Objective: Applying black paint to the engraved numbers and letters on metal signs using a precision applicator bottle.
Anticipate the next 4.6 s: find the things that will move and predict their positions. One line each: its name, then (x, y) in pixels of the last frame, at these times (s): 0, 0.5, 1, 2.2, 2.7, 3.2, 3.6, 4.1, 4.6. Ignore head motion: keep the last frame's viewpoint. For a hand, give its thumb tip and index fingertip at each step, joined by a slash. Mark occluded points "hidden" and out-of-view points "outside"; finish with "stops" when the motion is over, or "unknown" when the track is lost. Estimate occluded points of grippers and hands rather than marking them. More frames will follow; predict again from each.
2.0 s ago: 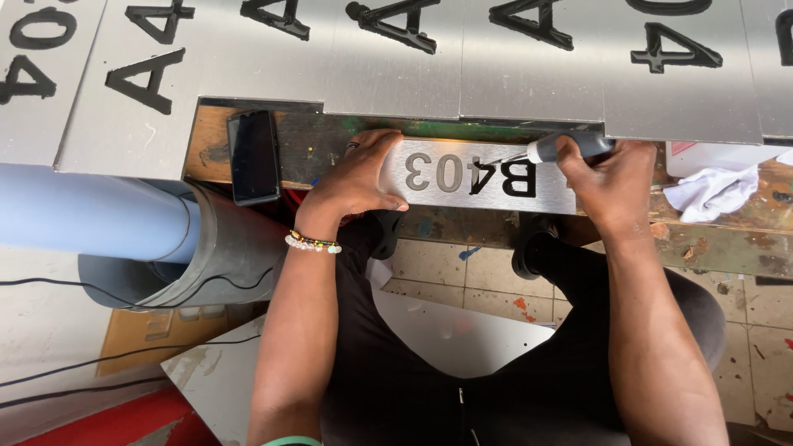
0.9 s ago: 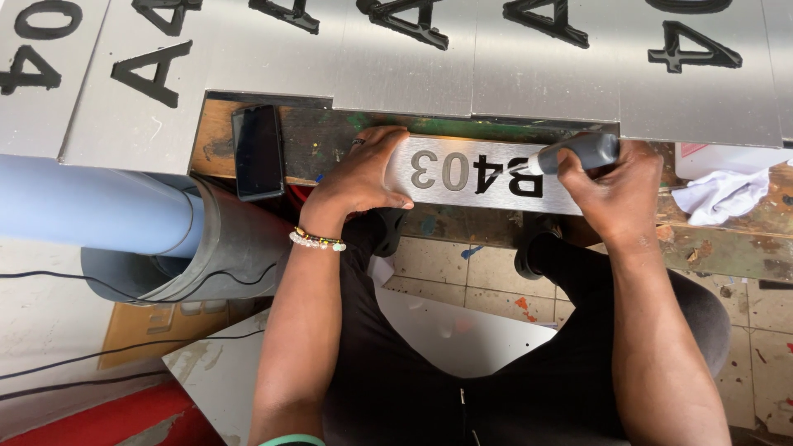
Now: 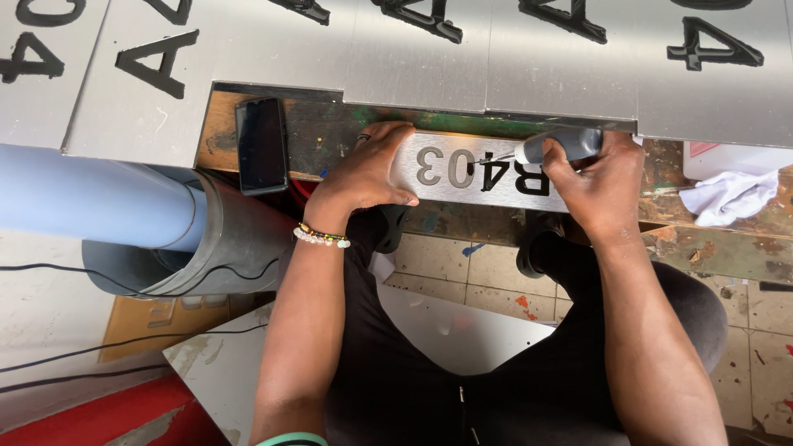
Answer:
black paint applicator bottle: (561, 145) (547, 138) (537, 143) (554, 156) (551, 154) (540, 147) (516, 149) (497, 146) (502, 140)
right hand: (553, 143)/(574, 150) (539, 133)/(556, 157) (522, 142)/(545, 145) (535, 156)/(547, 148) (539, 162)/(542, 153) (518, 141)/(535, 143) (500, 150)/(514, 142) (476, 144)/(492, 143) (487, 136)/(509, 157)

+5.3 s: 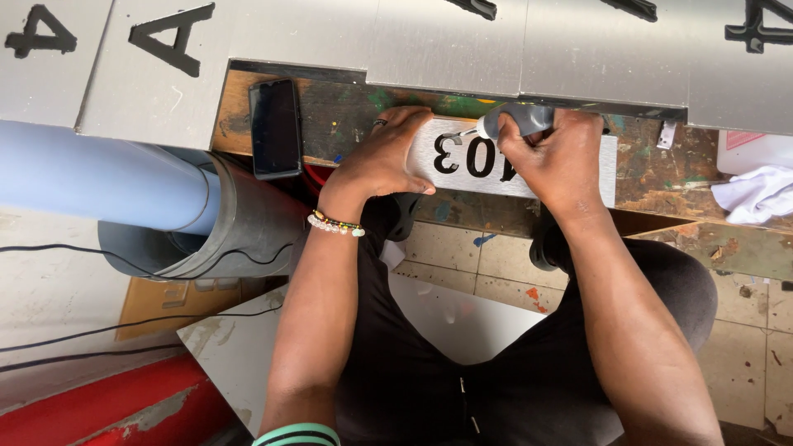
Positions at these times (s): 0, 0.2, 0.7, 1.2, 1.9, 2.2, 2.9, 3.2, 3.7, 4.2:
black paint applicator bottle: (520, 120) (527, 122) (535, 125) (540, 125) (540, 139) (572, 138) (677, 167) (676, 170) (664, 170) (677, 174)
metal sign B403: (513, 161) (513, 160) (512, 160) (513, 161) (512, 160) (512, 160) (506, 163) (500, 170) (495, 184) (515, 262)
left hand: (429, 194)/(434, 119) (431, 195)/(435, 119) (431, 196)/(433, 119) (433, 196)/(435, 119) (431, 196)/(433, 118) (431, 198)/(435, 115) (433, 207)/(430, 127) (424, 220)/(415, 141) (435, 248)/(407, 175) (421, 326)/(408, 224)
right hand: (503, 113)/(532, 149) (513, 117)/(541, 152) (522, 122)/(550, 153) (525, 123)/(551, 151) (520, 136)/(534, 134) (558, 141)/(565, 131) (657, 186)/(673, 161) (656, 185)/(676, 194) (650, 193)/(678, 172) (651, 344)/(687, 213)

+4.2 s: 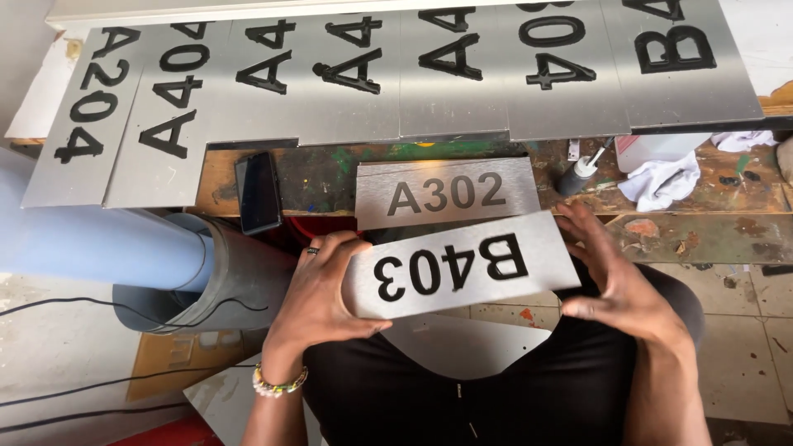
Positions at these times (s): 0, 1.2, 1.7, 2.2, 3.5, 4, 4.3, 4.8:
black paint applicator bottle: (575, 177) (575, 177) (575, 177) (575, 177) (584, 163) (523, 175) (508, 164) (468, 154)
metal sign B403: (461, 266) hidden hidden hidden outside hidden hidden hidden
left hand: (389, 332)/(366, 247) (550, 315)/(543, 214) (491, 302)/(486, 239) (481, 299)/(473, 241) (405, 241)/(397, 167) (393, 230)/(394, 166) (387, 229)/(386, 167) (388, 227)/(384, 164)

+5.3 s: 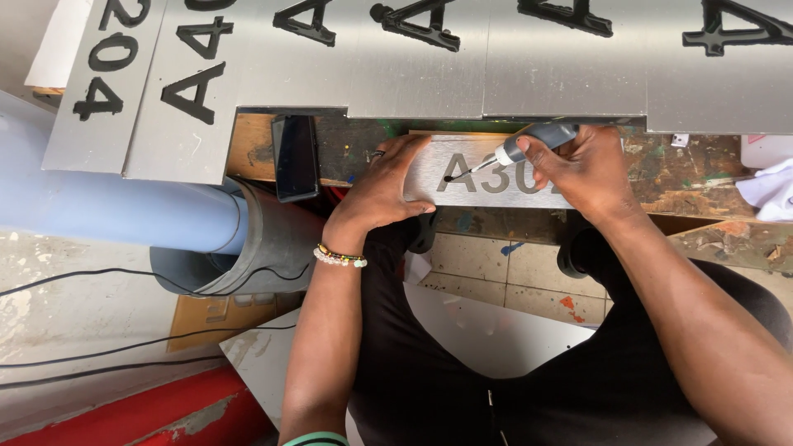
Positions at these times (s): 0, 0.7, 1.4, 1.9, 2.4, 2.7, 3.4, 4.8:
black paint applicator bottle: (541, 139) (552, 138) (530, 129) (520, 132) (518, 142) (520, 142) (527, 132) (564, 149)
right hand: (524, 144)/(527, 156) (536, 138)/(543, 166) (545, 140)/(542, 145) (529, 147)/(528, 145) (505, 155)/(506, 157) (506, 151)/(507, 154) (534, 136)/(542, 150) (539, 158)/(545, 149)

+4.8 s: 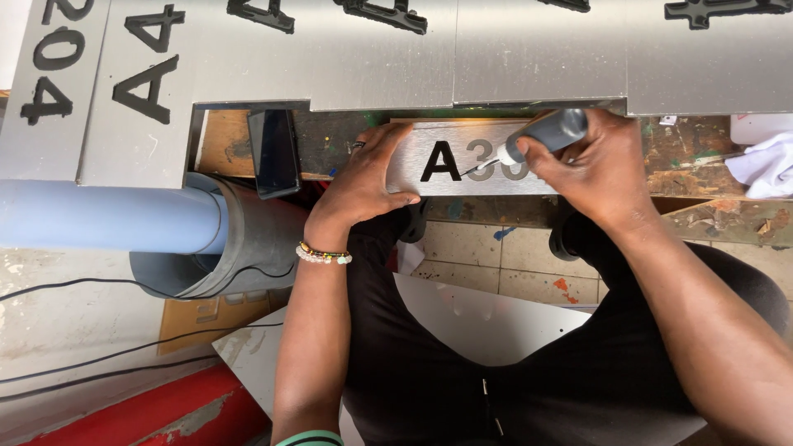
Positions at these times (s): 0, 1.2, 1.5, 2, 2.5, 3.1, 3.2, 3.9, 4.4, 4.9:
black paint applicator bottle: (549, 133) (582, 125) (569, 124) (569, 120) (545, 118) (536, 121) (538, 121) (592, 124) (587, 120) (602, 122)
right hand: (523, 143)/(530, 133) (556, 131)/(600, 173) (543, 128)/(583, 169) (549, 121)/(617, 161) (530, 117)/(583, 160) (514, 125)/(571, 167) (519, 124)/(559, 159) (579, 117)/(628, 175) (579, 114)/(637, 170) (597, 114)/(663, 166)

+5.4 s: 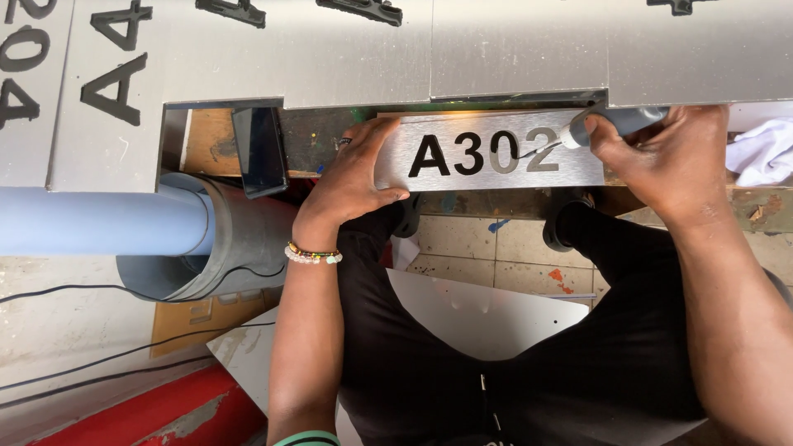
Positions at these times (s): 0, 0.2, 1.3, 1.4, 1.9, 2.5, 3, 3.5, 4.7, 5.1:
black paint applicator bottle: (617, 123) (614, 127) (582, 119) (586, 123) (628, 119) (634, 119) (627, 115) (599, 109) (632, 119) (638, 122)
right hand: (590, 118)/(656, 175) (589, 126)/(603, 154) (560, 126)/(571, 150) (563, 130)/(567, 138) (632, 111)/(636, 154) (639, 113)/(669, 158) (653, 112)/(662, 123) (633, 106)/(643, 106) (634, 116)/(683, 159) (616, 123)/(674, 170)

